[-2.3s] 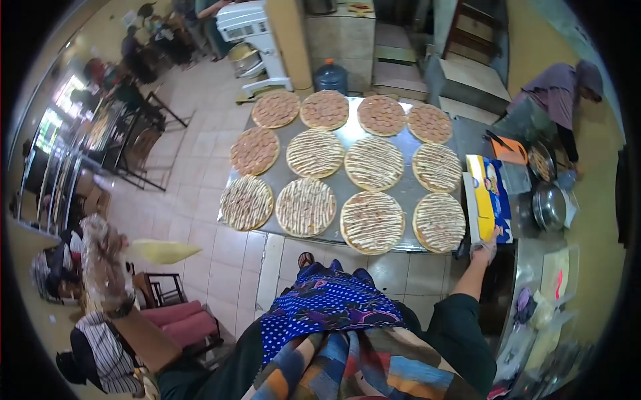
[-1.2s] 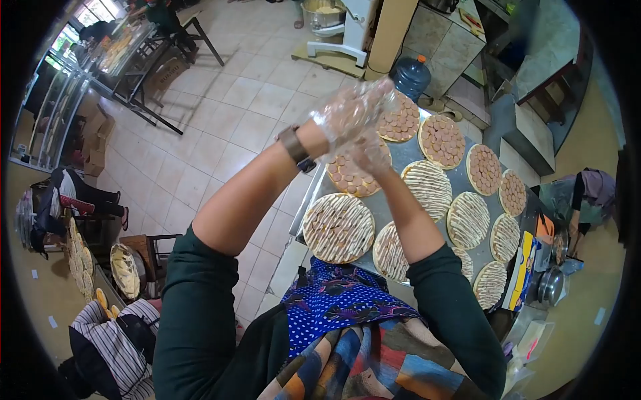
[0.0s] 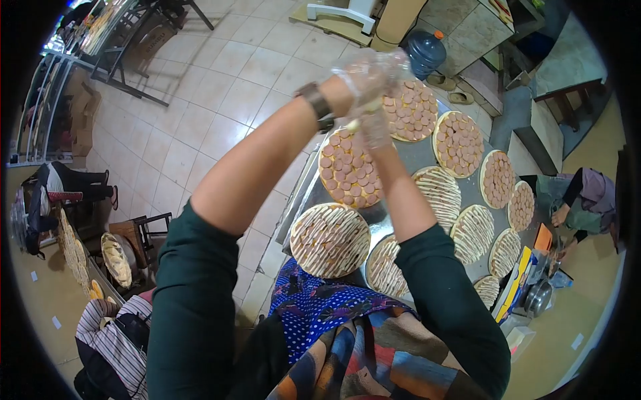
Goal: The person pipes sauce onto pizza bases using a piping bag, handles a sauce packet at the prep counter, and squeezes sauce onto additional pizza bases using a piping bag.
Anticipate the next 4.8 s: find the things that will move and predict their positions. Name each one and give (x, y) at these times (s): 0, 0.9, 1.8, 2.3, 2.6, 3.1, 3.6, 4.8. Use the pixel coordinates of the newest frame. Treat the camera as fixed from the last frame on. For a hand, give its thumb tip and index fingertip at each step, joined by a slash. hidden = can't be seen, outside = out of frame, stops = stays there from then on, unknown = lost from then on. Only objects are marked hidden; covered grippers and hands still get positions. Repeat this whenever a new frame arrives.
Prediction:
left hand: (406, 63)/(393, 91) (417, 102)/(406, 107) (415, 117)/(409, 110) (410, 118)/(401, 138) (438, 136)/(422, 135) (437, 145)/(428, 141) (444, 152)/(435, 149) (445, 180)/(451, 165)
right hand: (353, 106)/(357, 97) (362, 115)/(365, 103) (363, 131)/(377, 104) (350, 138)/(362, 118) (376, 135)/(383, 117) (383, 141)/(390, 116) (383, 145)/(385, 125) (381, 164)/(396, 136)

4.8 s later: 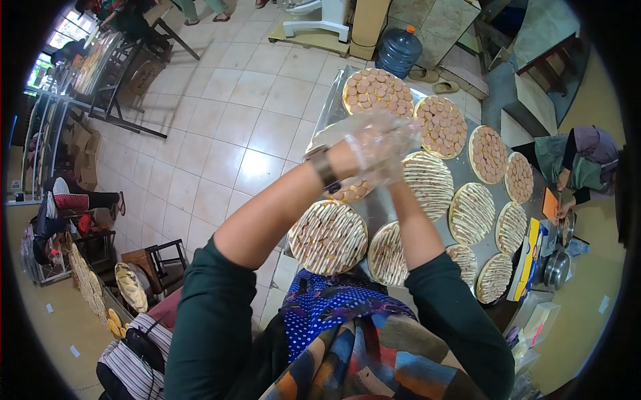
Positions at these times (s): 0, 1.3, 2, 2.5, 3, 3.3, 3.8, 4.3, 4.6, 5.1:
clear plastic piping bag of pale sauce: hidden hidden (234, 150) (115, 117) (189, 23) outside (411, 16) (449, 44) (449, 75) hidden
left hand: (402, 144)/(408, 131) (410, 162)/(406, 156) (234, 118)/(241, 119) (110, 83)/(114, 97) outside/(199, 10) outside outside/(443, 9) (491, 37)/(474, 42) (490, 54)/(469, 52) (473, 53)/(474, 66)
right hand: (358, 153)/(369, 125) (367, 159)/(380, 136) (219, 169)/(231, 130) (434, 117)/(441, 121) (324, 26)/(335, 13) outside (397, 25)/(395, 28) (440, 54)/(430, 56) (433, 90)/(431, 92) (435, 78)/(441, 86)

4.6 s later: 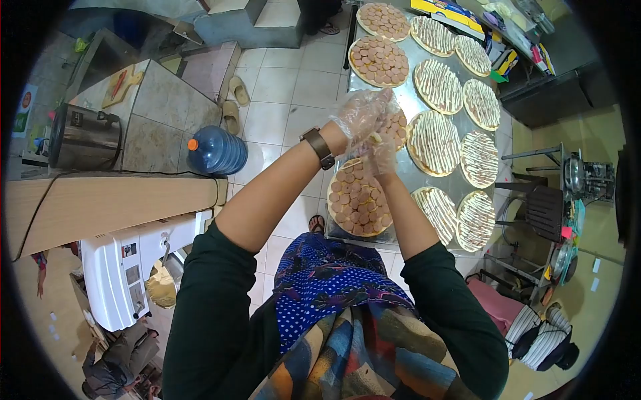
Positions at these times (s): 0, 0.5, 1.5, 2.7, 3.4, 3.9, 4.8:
left hand: (391, 89)/(383, 121) (399, 121)/(395, 114) (407, 150)/(391, 169) (422, 185)/(418, 183) (432, 199)/(418, 206) (443, 197)/(430, 205) (455, 201)/(441, 213)
right hand: (360, 144)/(358, 144) (359, 146)/(366, 138) (344, 169)/(349, 150) (375, 180)/(376, 170) (368, 194)/(370, 178) (388, 186)/(384, 179) (403, 184)/(395, 182)

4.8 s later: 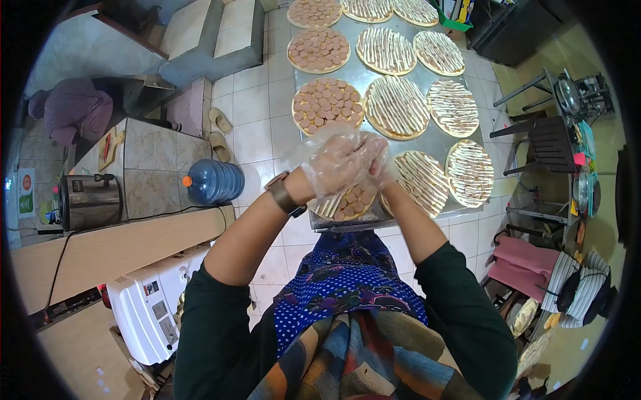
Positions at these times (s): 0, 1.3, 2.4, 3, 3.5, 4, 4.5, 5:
clear plastic piping bag of pale sauce: hidden hidden (350, 148) (305, 80) (284, 37) (298, 30) (315, 44) hidden
left hand: (379, 148)/(375, 167) (400, 156)/(392, 173) (355, 67)/(360, 90) (304, 18)/(299, 30) outside outside outside/(301, 6) outside/(308, 7)
right hand: (358, 155)/(351, 156) (366, 172)/(371, 160) (347, 142)/(344, 126) (321, 103)/(314, 121) (302, 67)/(303, 82) (301, 51)/(302, 54) (315, 77)/(317, 72) (318, 76)/(322, 73)

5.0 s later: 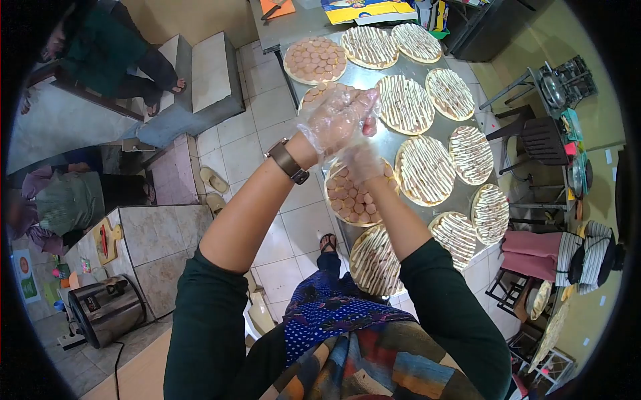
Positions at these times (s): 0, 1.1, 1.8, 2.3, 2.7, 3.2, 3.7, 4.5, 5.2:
clear plastic piping bag of pale sauce: hidden hidden hidden hidden hidden (275, 247) (410, 343) (240, 312) (579, 200)
left hand: (374, 98)/(378, 110) (399, 133)/(396, 149) (400, 147)/(398, 162) (402, 161)/(398, 174) (391, 167)/(384, 180) (222, 198)/(235, 213) (400, 352)/(395, 342) (254, 274)/(243, 271) (579, 195)/(577, 191)
right hand: (345, 152)/(348, 147) (361, 157)/(361, 147) (349, 188)/(350, 173) (340, 191)/(340, 183) (340, 190)/(343, 182) (307, 271)/(308, 254) (421, 348)/(418, 335) (502, 307)/(501, 307) (542, 220)/(539, 220)

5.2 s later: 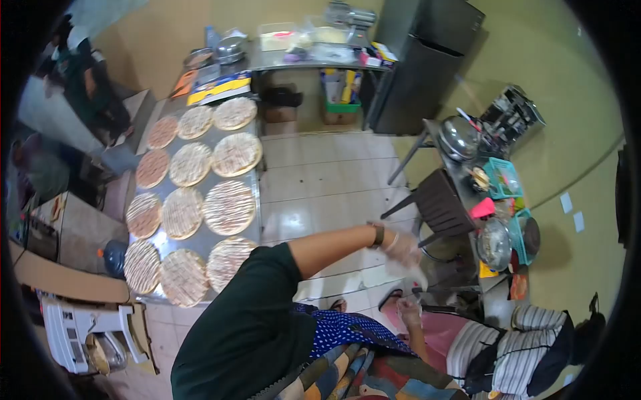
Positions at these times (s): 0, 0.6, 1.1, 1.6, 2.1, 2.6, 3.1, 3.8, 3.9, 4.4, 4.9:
clear plastic piping bag of pale sauce: (412, 271) (142, 146) (231, 66) (200, 90) (218, 184) (394, 185) (318, 117) (299, 121) (315, 119) (320, 109) (286, 84)
flat yellow and blue cardboard packet: (219, 89) (219, 89) (219, 89) (220, 87) (197, 39) (333, 287) (129, 100) (132, 100) (123, 173) (291, 209) (158, 94)
left hand: (406, 262)/(411, 258) (138, 143)/(139, 139) (222, 74)/(225, 74) (200, 92)/(199, 95) (228, 187)/(223, 198) (422, 162)/(434, 173) (340, 106)/(338, 118) (313, 116)/(309, 125) (324, 117)/(320, 125) (326, 107)/(323, 115) (286, 83)/(280, 93)
right hand: (398, 305)/(397, 305) (399, 237)/(400, 240) (321, 100)/(321, 104) (237, 71)/(236, 76) (188, 45)/(192, 44) (305, 261)/(303, 271) (152, 88)/(154, 88) (150, 90)/(152, 91) (141, 149)/(140, 150) (252, 171)/(248, 185) (185, 67)/(180, 71)

